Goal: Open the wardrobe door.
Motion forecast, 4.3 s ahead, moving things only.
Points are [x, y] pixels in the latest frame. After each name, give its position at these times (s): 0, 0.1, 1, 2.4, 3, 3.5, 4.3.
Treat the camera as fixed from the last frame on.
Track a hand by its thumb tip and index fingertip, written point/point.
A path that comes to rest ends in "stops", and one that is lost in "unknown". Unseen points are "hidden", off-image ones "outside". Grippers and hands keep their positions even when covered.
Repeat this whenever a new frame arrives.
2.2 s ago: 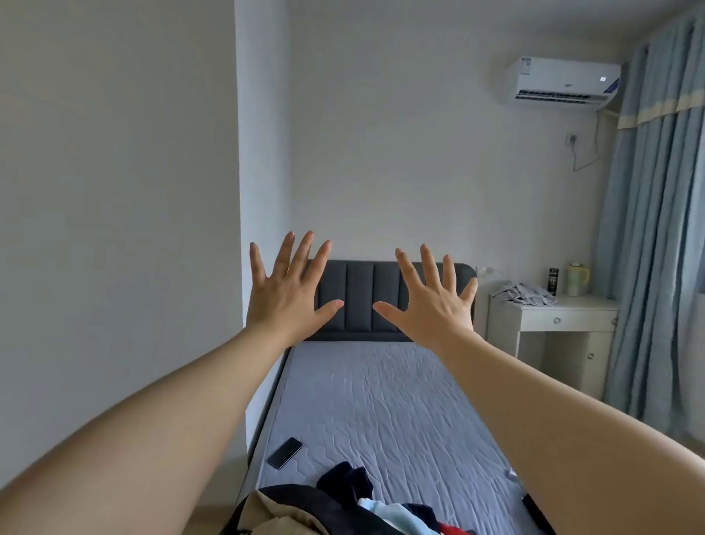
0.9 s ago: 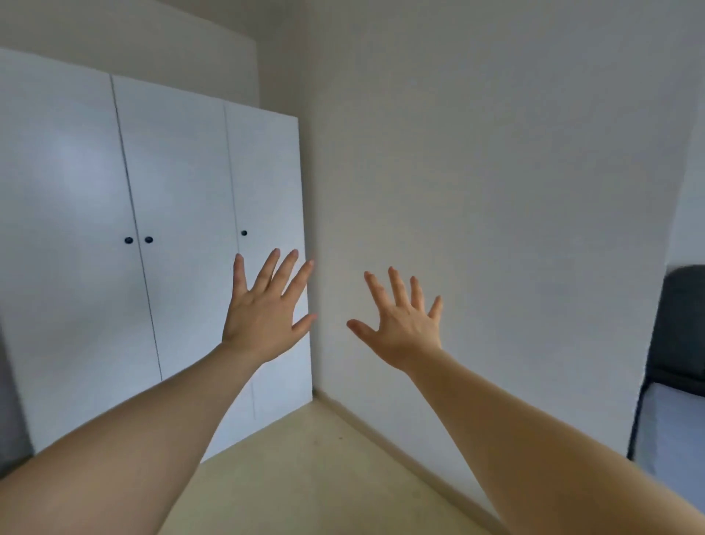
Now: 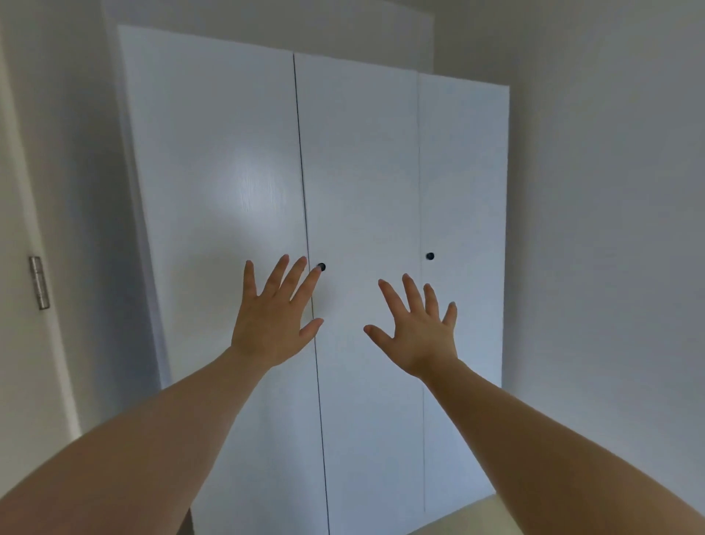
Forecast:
white middle wardrobe door: [369, 287] [369, 287] [368, 240] [428, 256] [458, 246] stops
white left wardrobe door: [229, 276] [229, 276] [229, 276] [229, 276] [229, 276] [263, 232] [256, 244]
left hand: [323, 314]/[315, 260] [306, 305]/[300, 257] [297, 284]/[294, 260] [400, 287]/[400, 282] [404, 289]/[401, 279] [305, 265]/[303, 259] [299, 269]/[301, 272]
right hand: [367, 320]/[383, 275] [342, 313]/[356, 273] [311, 269]/[312, 260] [445, 277]/[443, 282] [455, 289]/[453, 285] [355, 272]/[352, 263] [324, 285]/[320, 280]

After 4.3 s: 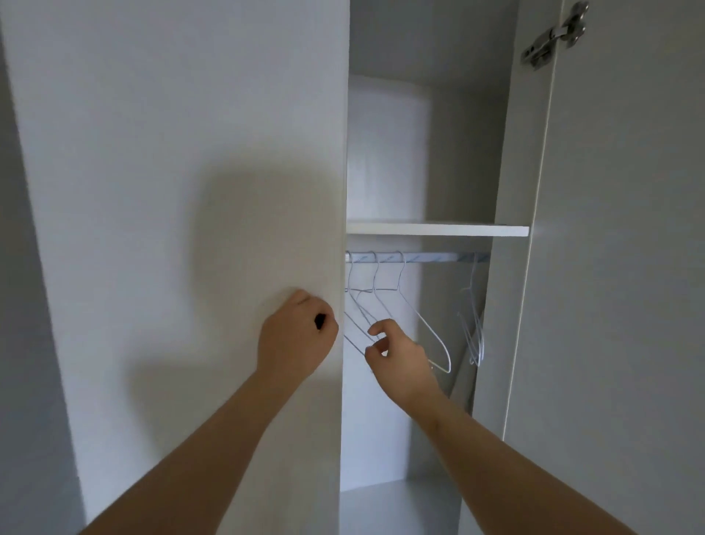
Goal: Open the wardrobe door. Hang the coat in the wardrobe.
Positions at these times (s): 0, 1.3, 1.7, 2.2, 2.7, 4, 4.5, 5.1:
left hand: [323, 310]/[327, 314] outside outside unknown
right hand: [372, 346]/[365, 331] outside outside unknown

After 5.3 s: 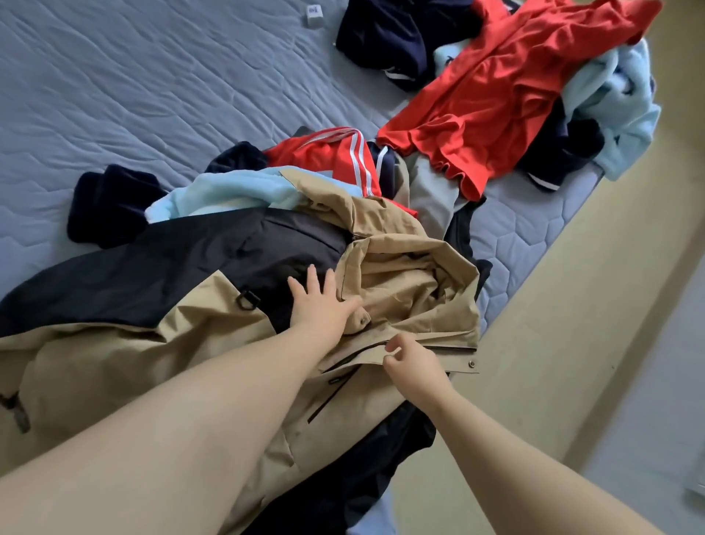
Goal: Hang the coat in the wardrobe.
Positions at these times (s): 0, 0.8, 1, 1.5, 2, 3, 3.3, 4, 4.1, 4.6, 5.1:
tan and black coat: [259, 336] [233, 377] [179, 403] [114, 470] [143, 473] outside outside hidden hidden hidden hidden
left hand: [330, 311]/[354, 290] [34, 243]/[4, 279] outside outside unknown
right hand: [389, 355]/[383, 347] [225, 330]/[243, 301] [41, 333]/[65, 301] outside outside unknown

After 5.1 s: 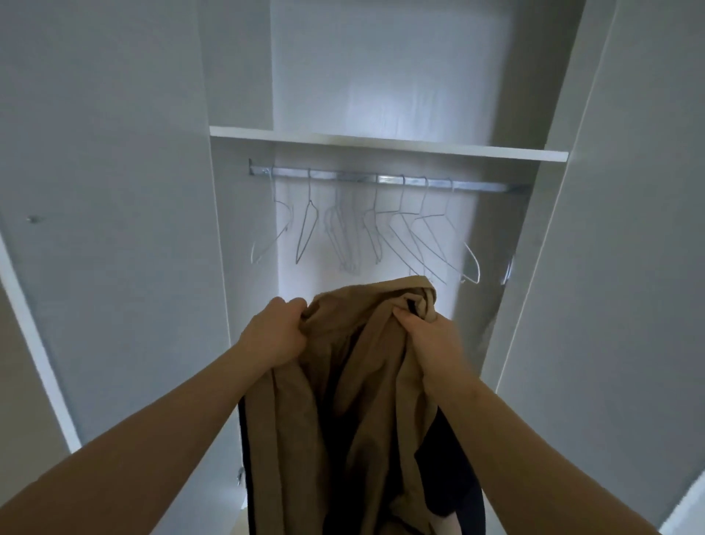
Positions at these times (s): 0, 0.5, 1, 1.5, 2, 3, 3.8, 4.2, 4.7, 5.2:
tan and black coat: [358, 414] [308, 322] [256, 301] [236, 297] [232, 293] [230, 305] [254, 322] [300, 325] [318, 330] [296, 331]
white clothes hanger: [272, 229] [272, 229] [272, 229] [272, 229] [271, 217] [270, 225] [306, 270] [361, 312] [391, 301] [414, 297]
left hand: [302, 325]/[302, 317] [275, 253]/[282, 263] [218, 228]/[243, 233] [197, 228]/[216, 238] [187, 228]/[208, 235] [216, 237]/[224, 239] [273, 233]/[275, 238] [333, 231]/[341, 237] [331, 247]/[325, 255] [299, 234]/[302, 239]
right hand: [399, 300]/[402, 316] [323, 276]/[328, 278] [261, 264]/[257, 261] [246, 236]/[255, 237] [253, 228]/[247, 239] [277, 226]/[265, 238] [350, 258]/[345, 271] [342, 282]/[339, 288] [373, 264]/[371, 255] [422, 251]/[415, 259]

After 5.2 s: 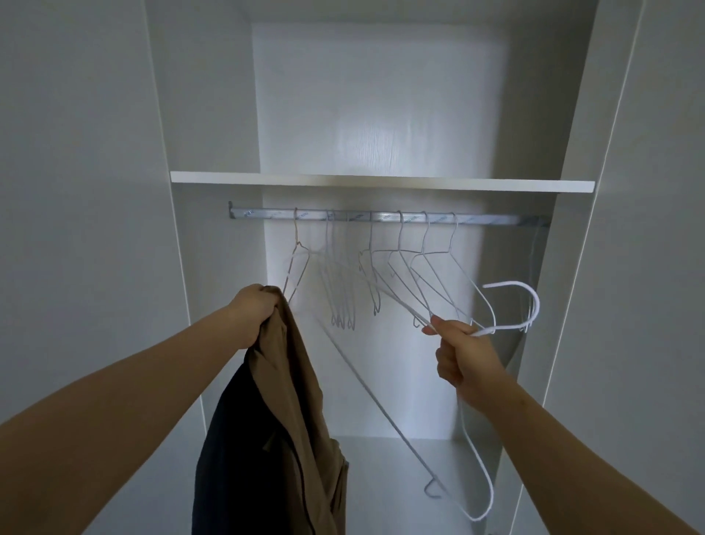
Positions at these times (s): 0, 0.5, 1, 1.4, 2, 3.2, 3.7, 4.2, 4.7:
tan and black coat: [270, 430] [249, 428] [242, 436] [268, 435] [306, 420] [278, 394] [247, 384] [253, 379] [261, 388]
white clothes hanger: [424, 370] [414, 385] [421, 348] [388, 382] [366, 368] [353, 263] [326, 252] [284, 258] [275, 302]
left hand: [275, 299]/[279, 302] [286, 275]/[279, 289] [261, 289]/[258, 306] [299, 296]/[298, 311] [329, 286]/[336, 292] [300, 242]/[304, 244] [260, 222]/[271, 217] [217, 221]/[214, 242] [220, 250]/[215, 261]
right hand: [431, 318]/[423, 330] [404, 342]/[402, 361] [412, 305]/[415, 322] [371, 338]/[368, 354] [347, 330]/[339, 330] [335, 355]/[323, 349] [318, 389]/[309, 394] [352, 333]/[359, 337] [394, 321]/[400, 335]

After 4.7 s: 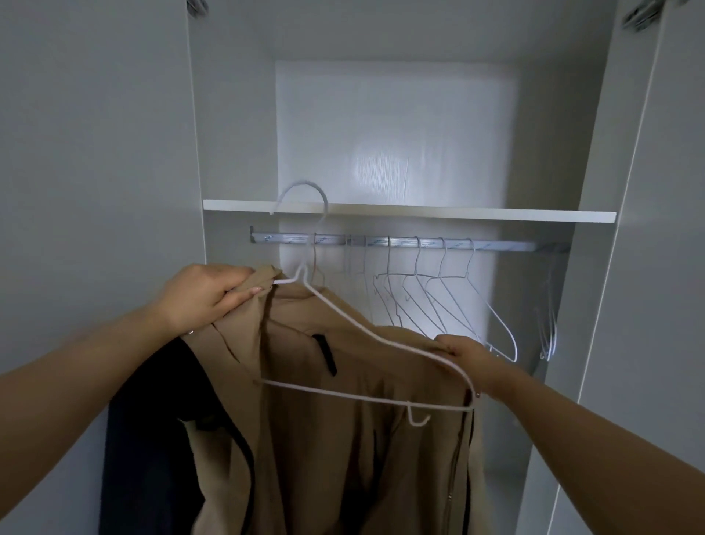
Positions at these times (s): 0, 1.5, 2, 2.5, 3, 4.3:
tan and black coat: [297, 419] [338, 412] [362, 411] [358, 403] [345, 397] [372, 406]
white clothes hanger: [314, 331] [357, 308] [373, 314] [369, 306] [341, 306] [391, 312]
left hand: [266, 280]/[255, 290] [320, 301]/[327, 293] [353, 370]/[368, 354] [327, 299]/[320, 305] [304, 302]/[298, 286] [352, 358]/[318, 326]
right hand: [425, 350]/[432, 365] [370, 317]/[392, 335] [390, 319]/[399, 336] [401, 293]/[397, 297] [417, 310]/[417, 306] [398, 315]/[415, 338]

